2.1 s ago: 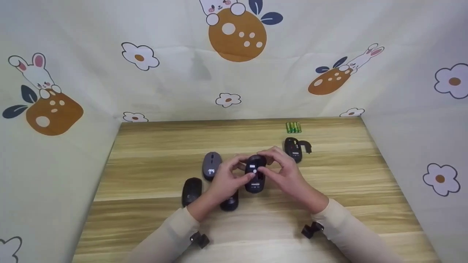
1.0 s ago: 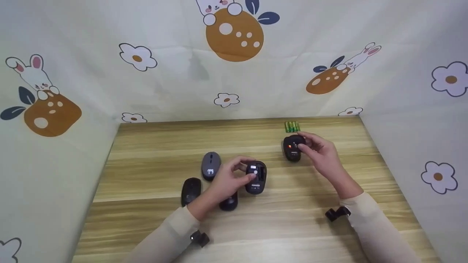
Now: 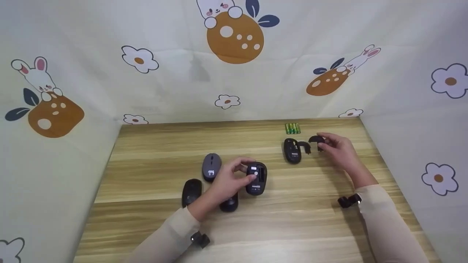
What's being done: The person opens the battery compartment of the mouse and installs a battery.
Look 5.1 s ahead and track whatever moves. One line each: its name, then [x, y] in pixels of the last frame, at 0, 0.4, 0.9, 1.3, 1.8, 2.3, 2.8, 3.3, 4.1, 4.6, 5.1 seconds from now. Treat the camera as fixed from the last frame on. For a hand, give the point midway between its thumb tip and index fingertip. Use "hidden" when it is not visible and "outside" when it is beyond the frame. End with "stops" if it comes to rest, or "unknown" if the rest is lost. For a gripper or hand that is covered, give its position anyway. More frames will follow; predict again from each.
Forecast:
right hand: [315, 142] [317, 143] [317, 144] [317, 145] [316, 147] [315, 147] [315, 144] [304, 132] [294, 129] [298, 131] [301, 128]

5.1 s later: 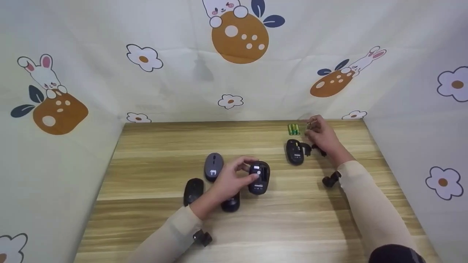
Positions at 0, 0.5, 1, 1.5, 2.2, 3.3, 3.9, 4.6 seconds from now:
green and gold battery: [307, 128] [303, 130] [290, 139] [279, 150] [271, 160] [265, 172] stops
right hand: [304, 129] [300, 131] [290, 138] [277, 148] [268, 158] [260, 170] [258, 165] [259, 166]

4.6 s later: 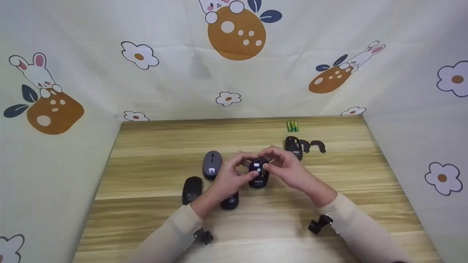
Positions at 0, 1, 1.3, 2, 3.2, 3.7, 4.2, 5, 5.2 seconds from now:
black wireless mouse: [258, 172] [259, 170] [260, 169] [267, 163] [276, 152] stops
green and gold battery: [263, 168] [263, 164] [265, 163] [272, 157] [280, 147] stops
left hand: [255, 166] [254, 161] [256, 161] [262, 165] [273, 155] stops
right hand: [257, 163] [258, 172] [258, 171] [265, 165] [274, 154] stops

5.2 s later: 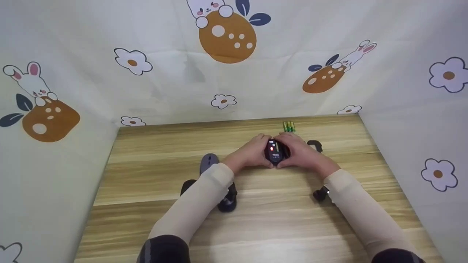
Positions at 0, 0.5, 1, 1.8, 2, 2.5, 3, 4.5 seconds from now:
black wireless mouse: [228, 199] [228, 199] [228, 199] [228, 199] [228, 199] [226, 196] [227, 197] [244, 185]
left hand: [270, 154] [264, 151] [247, 161] [225, 186] [223, 190] [222, 197] [224, 198] [242, 186]
right hand: [272, 155] [272, 153] [263, 166] [237, 191] [233, 193] [227, 197] [226, 198] [243, 186]

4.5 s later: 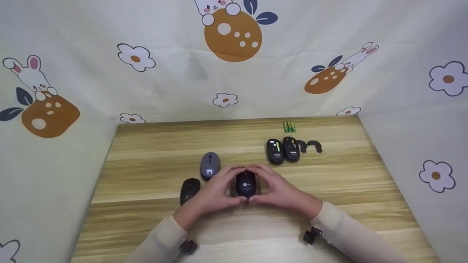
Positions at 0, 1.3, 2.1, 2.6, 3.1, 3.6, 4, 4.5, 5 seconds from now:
black wireless mouse: [246, 184] [249, 175] [251, 173] [251, 176] [250, 178] [250, 181] stops
black curved battery cover: hidden hidden hidden [251, 169] [250, 167] [250, 169] [251, 169] [252, 167] [257, 161]
left hand: [243, 185] [244, 179] [244, 174] [246, 173] [245, 171] [246, 173] [246, 174] stops
right hand: [244, 185] [249, 179] [251, 175] [251, 173] [250, 172] [249, 175] [249, 176] [250, 173] [256, 165]

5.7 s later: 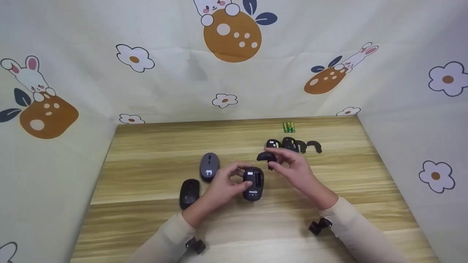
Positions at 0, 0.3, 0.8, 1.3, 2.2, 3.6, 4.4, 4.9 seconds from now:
black curved battery cover: [266, 157] [278, 153] [295, 147] [311, 142] [329, 141] [328, 143] [327, 145] hidden
right hand: [265, 159] [276, 156] [294, 149] [310, 145] [326, 143] [327, 145] [322, 136] [301, 129]

